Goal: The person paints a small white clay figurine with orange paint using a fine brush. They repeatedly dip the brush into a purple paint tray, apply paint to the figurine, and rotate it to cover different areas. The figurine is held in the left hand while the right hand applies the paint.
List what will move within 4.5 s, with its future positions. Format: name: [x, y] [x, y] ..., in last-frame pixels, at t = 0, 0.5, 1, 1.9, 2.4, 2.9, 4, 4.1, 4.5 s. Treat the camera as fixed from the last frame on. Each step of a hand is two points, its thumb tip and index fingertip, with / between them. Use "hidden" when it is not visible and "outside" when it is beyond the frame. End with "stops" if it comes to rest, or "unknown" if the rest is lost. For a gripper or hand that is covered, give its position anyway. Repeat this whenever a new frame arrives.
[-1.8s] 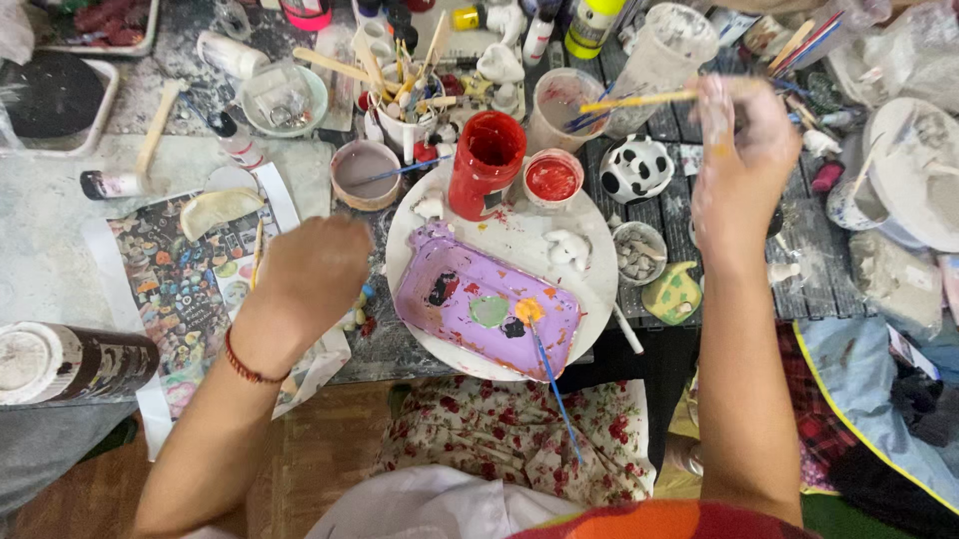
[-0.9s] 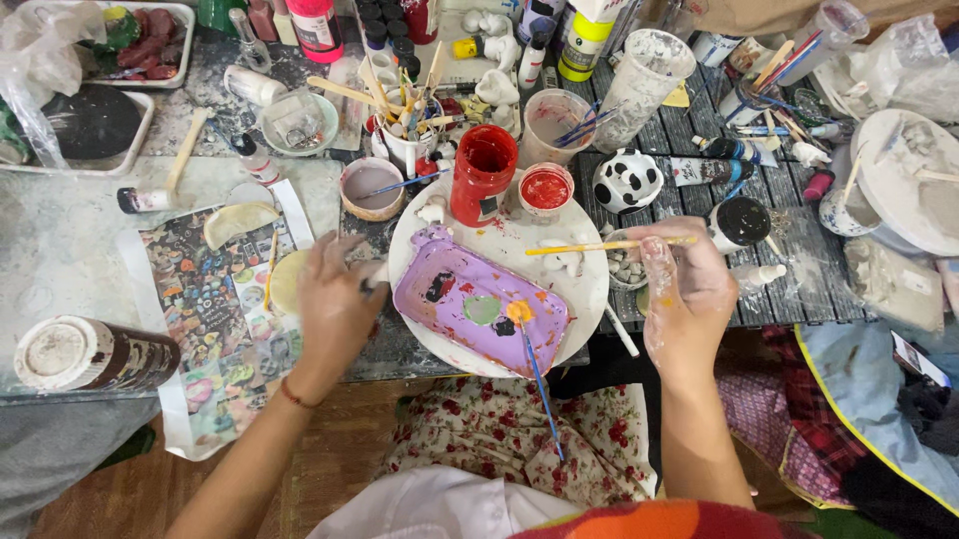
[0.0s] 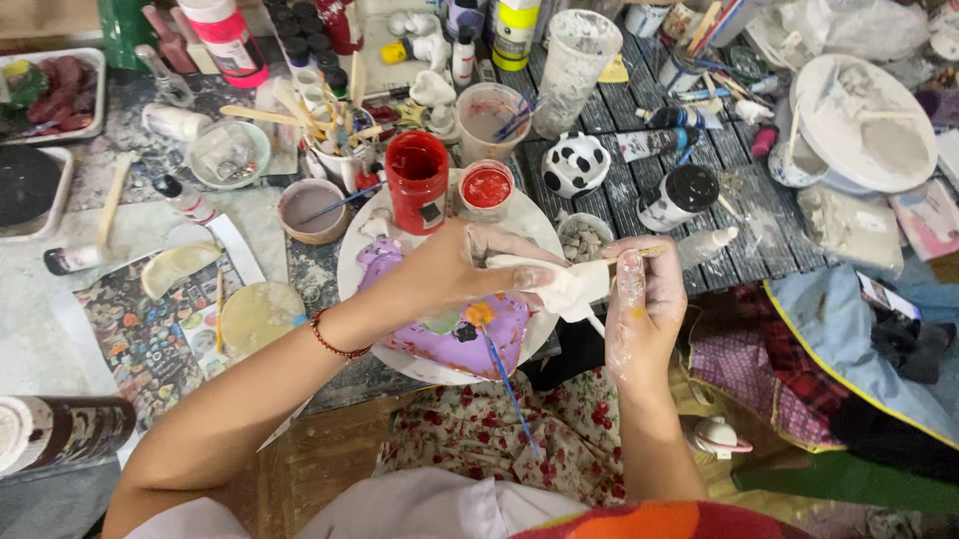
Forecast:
yellow-handled paintbrush: [607, 260] [629, 288] [581, 292] [571, 260] [514, 272] [493, 250] [564, 293] [570, 308] [560, 333]
crumpled white tissue: [562, 284] [506, 287] [510, 295] [392, 174] [405, 237] [425, 242] [400, 208] [392, 196] [386, 178]
tall red paint jar: [417, 181] [417, 181] [417, 181] [425, 178] [448, 229] [466, 245] [441, 210] [435, 201] [423, 191]
left hand: [534, 279]/[554, 273] [494, 289]/[502, 269] [519, 297]/[533, 285] [430, 220]/[403, 143] [438, 269]/[412, 218] [454, 272]/[438, 218] [438, 252]/[409, 186] [437, 244]/[402, 174] [427, 231]/[396, 143]
right hand: [631, 255]/[620, 257] [701, 281]/[684, 283] [645, 287]/[634, 287] [610, 263]/[607, 261] [541, 292]/[547, 291] [504, 273]/[498, 252] [623, 294]/[612, 292] [629, 318]/[627, 310] [595, 340]/[593, 333]

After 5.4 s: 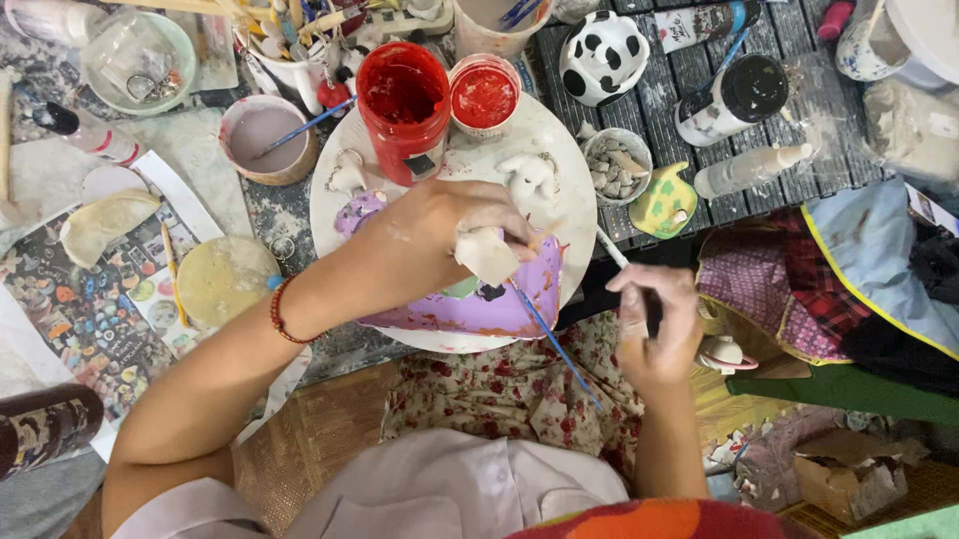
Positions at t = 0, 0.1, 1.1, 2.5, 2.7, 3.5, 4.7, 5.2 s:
yellow-handled paintbrush: [535, 243] [529, 222] [513, 201] [516, 184] stops
crumpled white tissue: [485, 253] [479, 245] [472, 233] [475, 218] stops
blue-handled paintbrush: [553, 340] [553, 340] [585, 329] [592, 326] [589, 329] [576, 326] [601, 310] [588, 317]
left hand: [499, 267]/[523, 243] [501, 257]/[513, 233] [460, 253]/[496, 215] [476, 238]/[510, 209] [471, 239]/[510, 209] [496, 241]/[510, 210] [488, 243]/[512, 211] [482, 244]/[509, 208]
right hand: [624, 290]/[630, 276] [587, 328]/[601, 306] [589, 332]/[605, 330] [597, 325]/[606, 325] [595, 323]/[604, 321] [567, 318]/[584, 317] [612, 304]/[615, 306] [587, 313]/[598, 312]

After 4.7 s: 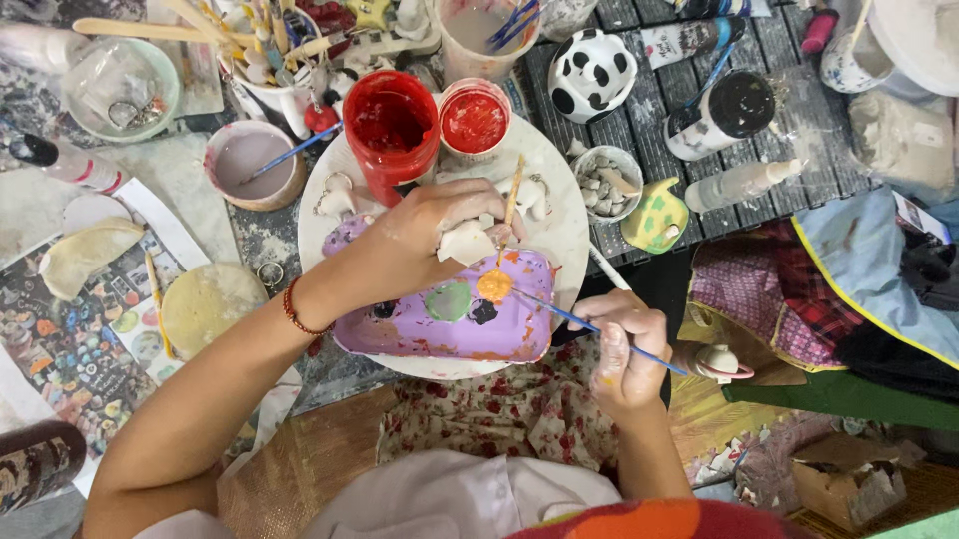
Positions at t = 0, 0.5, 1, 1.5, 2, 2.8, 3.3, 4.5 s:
blue-handled paintbrush: [596, 331] [584, 338] [585, 337] [586, 337] [584, 344] [582, 335] [578, 341] [582, 324]
left hand: [481, 264]/[505, 232] [475, 264]/[502, 229] [481, 263]/[502, 230] [479, 264]/[504, 232] [477, 270]/[522, 224] [464, 267]/[502, 219] [473, 272]/[509, 221] [509, 247]/[499, 228]
right hand: [607, 322]/[610, 323] [583, 331]/[594, 331] [587, 332]/[590, 328] [597, 333]/[598, 327] [586, 333]/[586, 329] [586, 332]/[589, 326] [573, 334]/[577, 329] [585, 316]/[586, 313]

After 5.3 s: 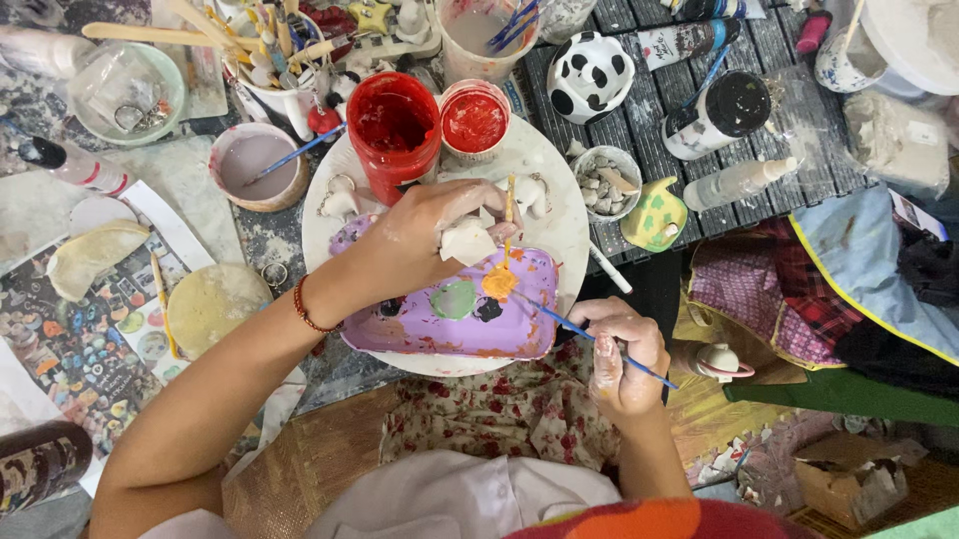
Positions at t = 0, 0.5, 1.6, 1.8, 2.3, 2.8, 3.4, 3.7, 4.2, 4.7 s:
left hand: [510, 246]/[496, 226] [477, 254]/[500, 211] [494, 259]/[497, 223] [496, 256]/[497, 224] [493, 258]/[495, 222] [500, 246]/[501, 217] [505, 245]/[502, 220] [475, 253]/[501, 211] [487, 249]/[495, 219] [492, 251]/[497, 219]
right hand: [599, 331]/[601, 328] [591, 336]/[592, 333] [578, 330]/[584, 328] [578, 332]/[585, 329] [588, 326]/[594, 325] [582, 324]/[588, 320] [570, 340]/[580, 332] [570, 339]/[577, 334] [574, 346]/[585, 340] [575, 343]/[586, 340]

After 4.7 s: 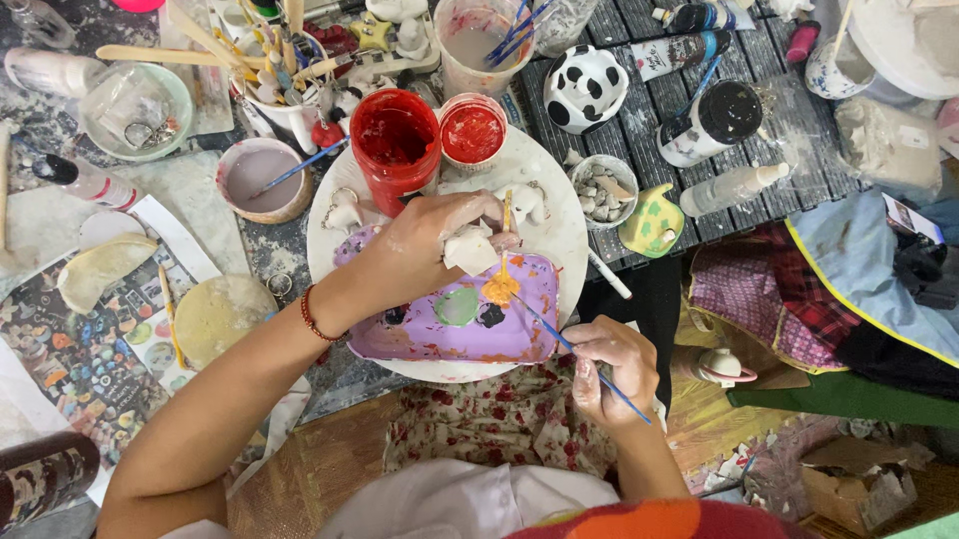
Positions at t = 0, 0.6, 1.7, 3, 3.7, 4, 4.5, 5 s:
left hand: [493, 259]/[497, 228] [483, 266]/[495, 228] [503, 261]/[498, 228] [500, 258]/[499, 230] [478, 262]/[503, 228] stops

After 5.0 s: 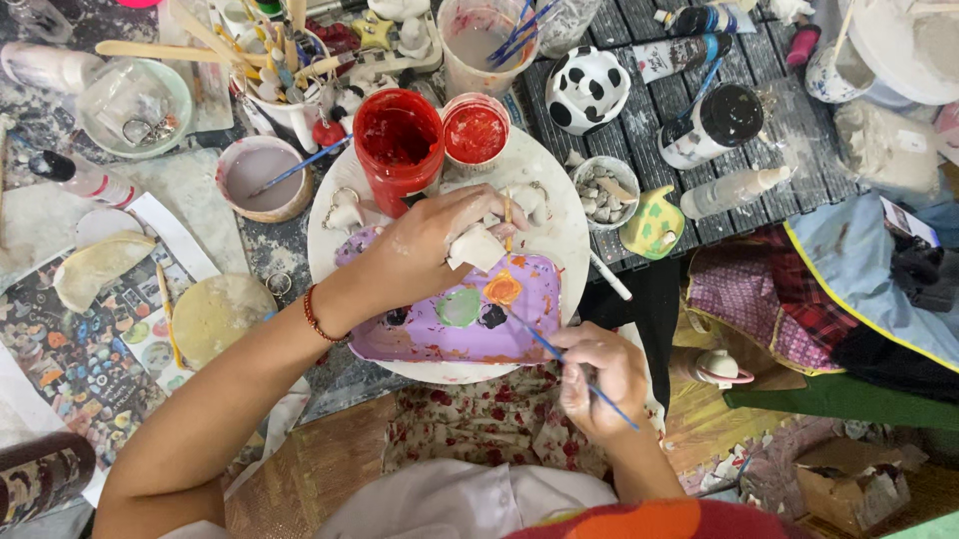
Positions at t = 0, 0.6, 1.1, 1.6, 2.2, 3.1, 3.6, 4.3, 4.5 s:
blue-handled paintbrush: [571, 368] [581, 363] [592, 362] [574, 357] [575, 357] [583, 342] [600, 342] [594, 347] [597, 352]
right hand: [567, 352]/[577, 350] [570, 350]/[587, 347] [578, 347]/[591, 345] [564, 351]/[583, 346] [568, 350]/[581, 347] [576, 335]/[590, 331] [601, 334]/[611, 335] [595, 339]/[610, 343] [602, 340]/[613, 346]

